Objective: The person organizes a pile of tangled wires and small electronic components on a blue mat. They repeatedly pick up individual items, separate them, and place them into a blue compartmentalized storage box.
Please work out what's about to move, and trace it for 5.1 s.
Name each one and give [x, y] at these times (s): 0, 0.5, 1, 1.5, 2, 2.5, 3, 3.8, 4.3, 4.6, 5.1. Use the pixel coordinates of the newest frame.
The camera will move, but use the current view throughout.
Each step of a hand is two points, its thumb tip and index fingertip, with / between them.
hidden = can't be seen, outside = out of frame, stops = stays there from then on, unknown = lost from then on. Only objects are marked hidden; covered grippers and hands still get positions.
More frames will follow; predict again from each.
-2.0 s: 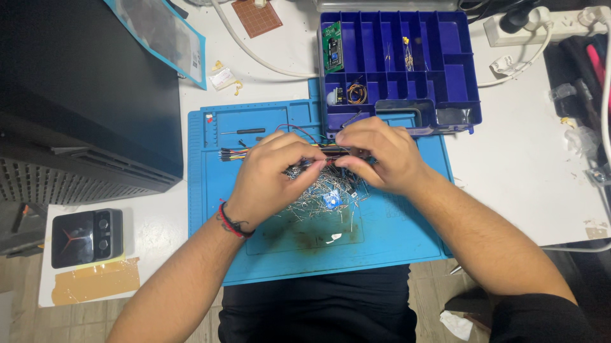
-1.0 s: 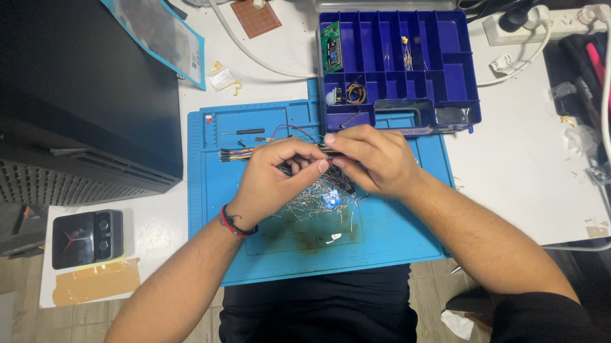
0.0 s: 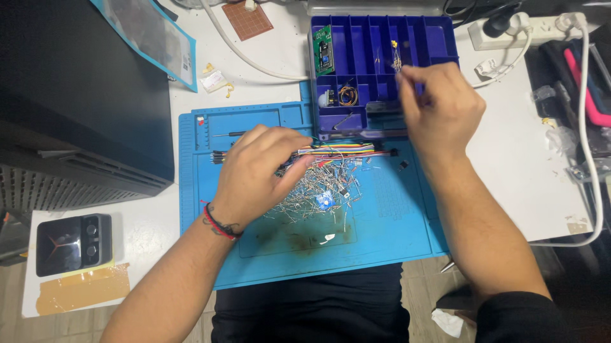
small dark component with wire leads: hidden hidden hidden hidden hidden hidden hidden hidden [292, 208] [300, 199] [306, 189]
left hand: [312, 158]/[309, 144] [309, 152]/[306, 144] [302, 150]/[301, 143] [298, 149]/[297, 147] [295, 150]/[296, 146] [284, 139]/[285, 130] [260, 194]/[250, 163] [215, 221]/[215, 232] [281, 207]/[287, 214] [296, 200]/[302, 205] [304, 195]/[305, 193]
right hand: [403, 70]/[405, 72] [408, 63]/[413, 39] [364, 61]/[369, 35] [361, 74]/[357, 45] [381, 20]/[387, 23] [379, 25]/[388, 13] [305, 175]/[291, 165] [299, 186]/[288, 176] [295, 211]/[291, 201] [301, 204]/[304, 198] [308, 189]/[310, 184]

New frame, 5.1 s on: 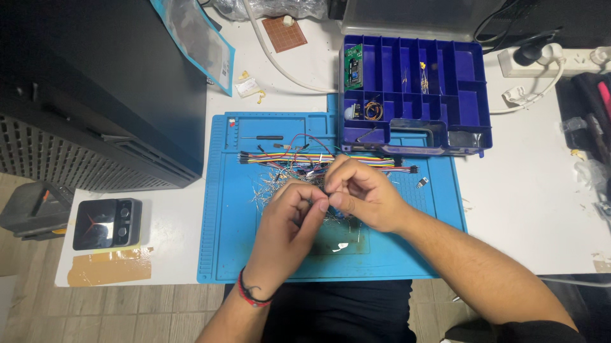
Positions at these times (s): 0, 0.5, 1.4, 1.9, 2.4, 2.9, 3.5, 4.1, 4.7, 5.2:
small dark component with wire leads: [327, 195] [325, 193] [322, 198] [321, 202] [321, 202] [326, 206] [327, 205] [328, 209] [324, 204] [323, 204]
left hand: [325, 200]/[326, 199] [320, 197]/[322, 190] [316, 201]/[321, 196] [317, 205]/[317, 201] [308, 202]/[315, 198] [315, 205]/[319, 203] [322, 206]/[323, 204] [324, 209]/[326, 205] [322, 207]/[320, 199] [315, 207]/[318, 203]
right hand: [329, 195]/[331, 191] [325, 194]/[327, 192] [324, 196]/[325, 197] [324, 202]/[327, 201] [325, 202]/[329, 202] [325, 207]/[333, 209] stops

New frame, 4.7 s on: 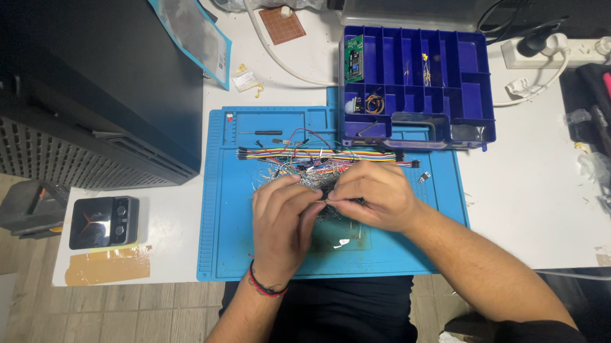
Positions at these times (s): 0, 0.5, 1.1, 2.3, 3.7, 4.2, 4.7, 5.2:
right hand: [330, 196]/[334, 200] [328, 200]/[334, 201] [325, 203]/[329, 202] [326, 197]/[325, 198] [330, 187]/[329, 193] stops

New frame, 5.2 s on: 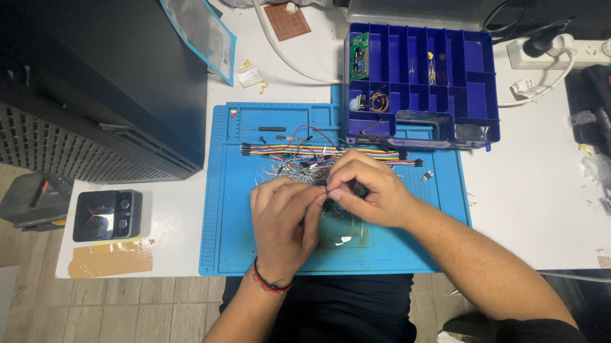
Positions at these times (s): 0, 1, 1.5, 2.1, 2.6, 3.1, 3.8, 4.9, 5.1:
small dark component with wire leads: [327, 191] [328, 191] [328, 187] [328, 188] [327, 190] [327, 190] [331, 187] [331, 192] [357, 176]
right hand: [330, 190]/[329, 189] [328, 190]/[329, 193] [337, 183]/[338, 177] [329, 188]/[327, 191] [328, 191]/[327, 192] [327, 191]/[329, 190] [334, 188]/[336, 186] [330, 195]/[332, 192] [362, 175]/[366, 174]

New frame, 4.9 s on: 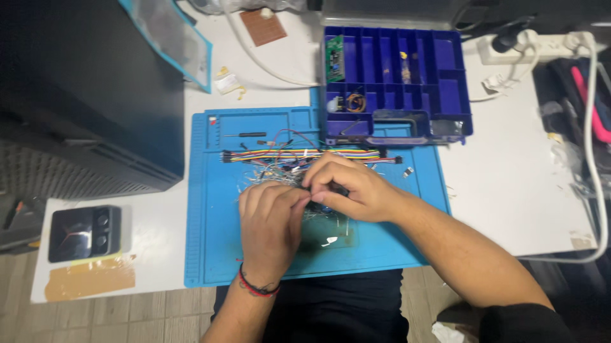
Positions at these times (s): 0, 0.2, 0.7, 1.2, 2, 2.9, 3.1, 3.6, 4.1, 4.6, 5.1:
small dark component with wire leads: [311, 194] [335, 177] [392, 67] hidden hidden hidden hidden hidden hidden hidden hidden
left hand: [305, 198]/[306, 194] [311, 199]/[308, 194] [308, 199]/[302, 193] [242, 212]/[240, 192] [300, 191]/[297, 188] [304, 171]/[310, 165] [307, 172]/[315, 166] [316, 185]/[304, 165] [315, 173]/[321, 168] [313, 168]/[314, 164] [313, 169]/[311, 170]
right hand: [310, 197]/[312, 194] [340, 175]/[344, 174] [399, 54]/[401, 56] [311, 177]/[305, 170] [311, 181]/[310, 180] [315, 171]/[312, 153] [316, 168]/[317, 160] [323, 167]/[326, 164] stops

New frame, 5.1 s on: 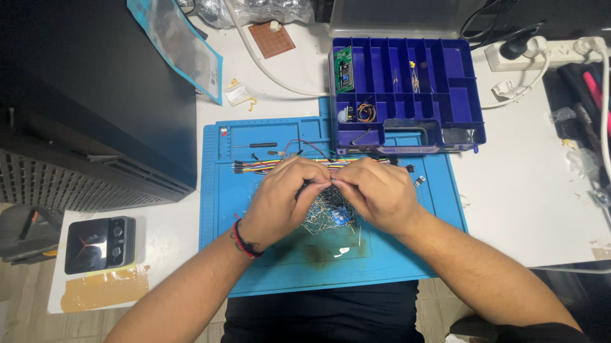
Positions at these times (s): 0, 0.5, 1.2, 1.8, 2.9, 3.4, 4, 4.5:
left hand: [327, 182]/[325, 183] [333, 185]/[330, 183] [335, 188]/[336, 186] [333, 189]/[330, 179] [333, 184]/[338, 178] [327, 182]/[332, 179] [334, 190]/[339, 184] [333, 190]/[336, 184]
right hand: [336, 178]/[335, 178] [339, 180]/[339, 180] [340, 180]/[346, 184] [340, 179]/[343, 181] [340, 176]/[341, 177] [335, 181]/[342, 178] [339, 180]/[344, 183] [337, 181]/[346, 183]

